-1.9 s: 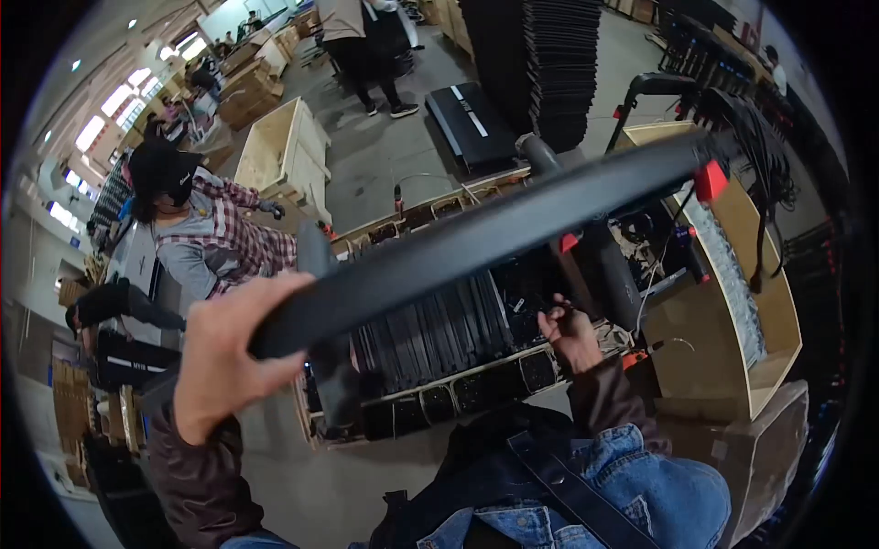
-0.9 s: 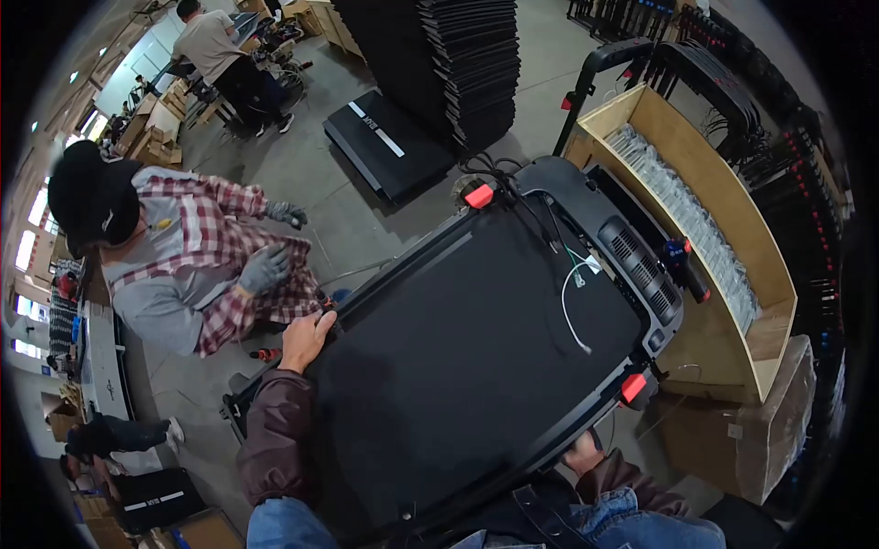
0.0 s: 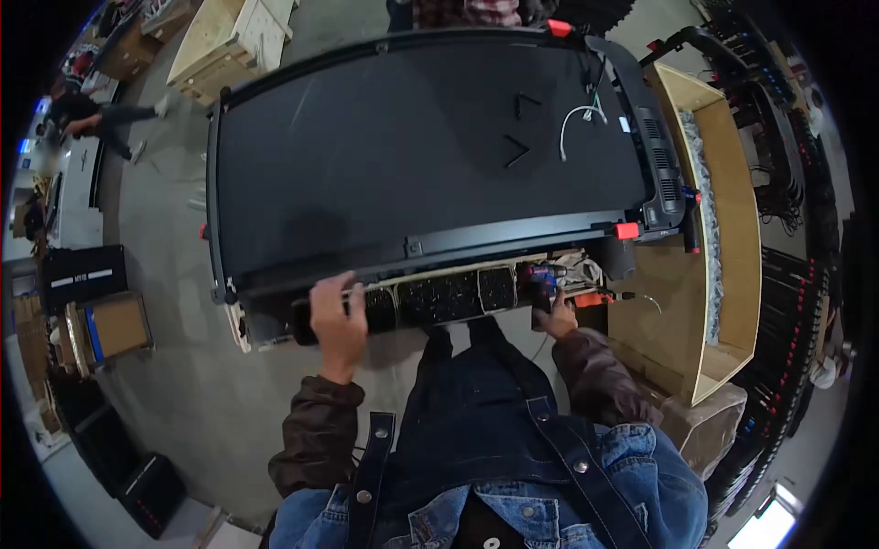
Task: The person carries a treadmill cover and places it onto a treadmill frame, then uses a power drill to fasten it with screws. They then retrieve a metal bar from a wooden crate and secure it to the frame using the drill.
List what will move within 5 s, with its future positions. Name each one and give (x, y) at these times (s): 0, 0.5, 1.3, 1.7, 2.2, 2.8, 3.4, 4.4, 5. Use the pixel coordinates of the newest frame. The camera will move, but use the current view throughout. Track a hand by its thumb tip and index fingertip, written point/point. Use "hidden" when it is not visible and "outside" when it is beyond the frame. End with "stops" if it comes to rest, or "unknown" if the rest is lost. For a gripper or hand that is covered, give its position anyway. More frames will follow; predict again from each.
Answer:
blue and red cordless drill: (545, 283) (560, 283) (600, 287) (600, 289) (617, 280) (639, 274) (663, 247) (686, 251) (691, 241)
black L-shaped metal bracket: (519, 150) (519, 150) (519, 150) (519, 150) (519, 150) (519, 150) (519, 150) (577, 210) (582, 214)
small black screw: hidden hidden hidden hidden (552, 284) (582, 261) (614, 209) (642, 198) (650, 203)
left hand: (363, 286)/(354, 274) (498, 288)/(498, 283) (497, 289)/(492, 278) (489, 294)/(485, 286) (539, 279)/(549, 276) (578, 259)/(580, 258) (613, 205)/(612, 205) (580, 202)/(566, 203) (586, 212)/(579, 213)
right hand: (533, 310)/(557, 288) (566, 309)/(576, 278) (594, 315)/(596, 302) (596, 316)/(595, 305) (613, 311)/(600, 290) (632, 305)/(622, 282) (657, 277)/(636, 252) (678, 273)/(664, 246) (688, 267)/(672, 242)

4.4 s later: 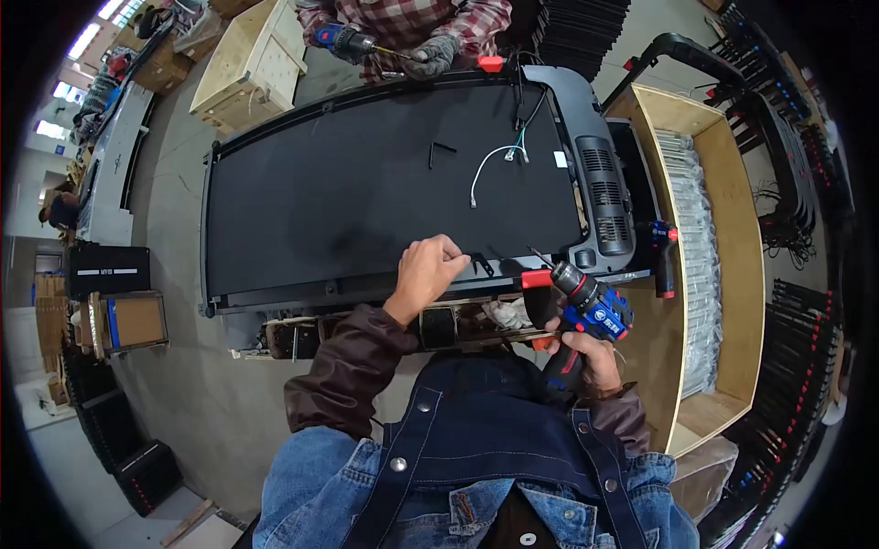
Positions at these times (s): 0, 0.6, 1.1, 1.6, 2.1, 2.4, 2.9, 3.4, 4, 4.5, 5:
blue and red cordless drill: (591, 310) (608, 297) (603, 295) (569, 276) (553, 263) (549, 260) (535, 259) (548, 262) (546, 336) (541, 336) (553, 344)
left hand: (464, 258)/(454, 258) (482, 265)/(471, 267) (502, 256)/(500, 253) (498, 253)/(494, 245) (493, 249)/(492, 244) (493, 250)/(493, 243) (495, 249)/(493, 244) (467, 293)/(465, 284) (439, 327)/(436, 321) (453, 339)/(456, 333) (468, 351)/(468, 344)
right hand: (570, 337)/(564, 304) (596, 329)/(583, 298) (588, 330)/(579, 300) (574, 310)/(567, 288) (568, 295)/(556, 276) (563, 294)/(554, 273) (550, 278)/(557, 264) (567, 288)/(555, 258) (544, 369)/(541, 352) (539, 369)/(530, 351) (546, 381)/(535, 352)

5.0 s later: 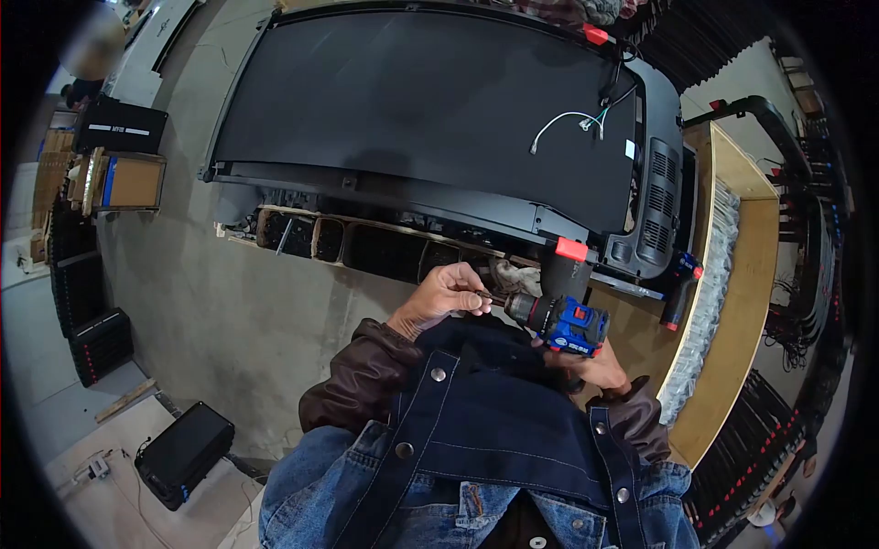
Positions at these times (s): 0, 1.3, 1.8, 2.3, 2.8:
blue and red cordless drill: (569, 324) (593, 242) (588, 233) (586, 238) (582, 242)
left hand: (479, 298)/(481, 290) (549, 244)/(565, 255) (549, 241)/(565, 254) (510, 231)/(513, 228) (510, 243)/(514, 238)
right hand: (548, 359)/(547, 325) (599, 274)/(590, 245) (590, 265)/(586, 237) stops

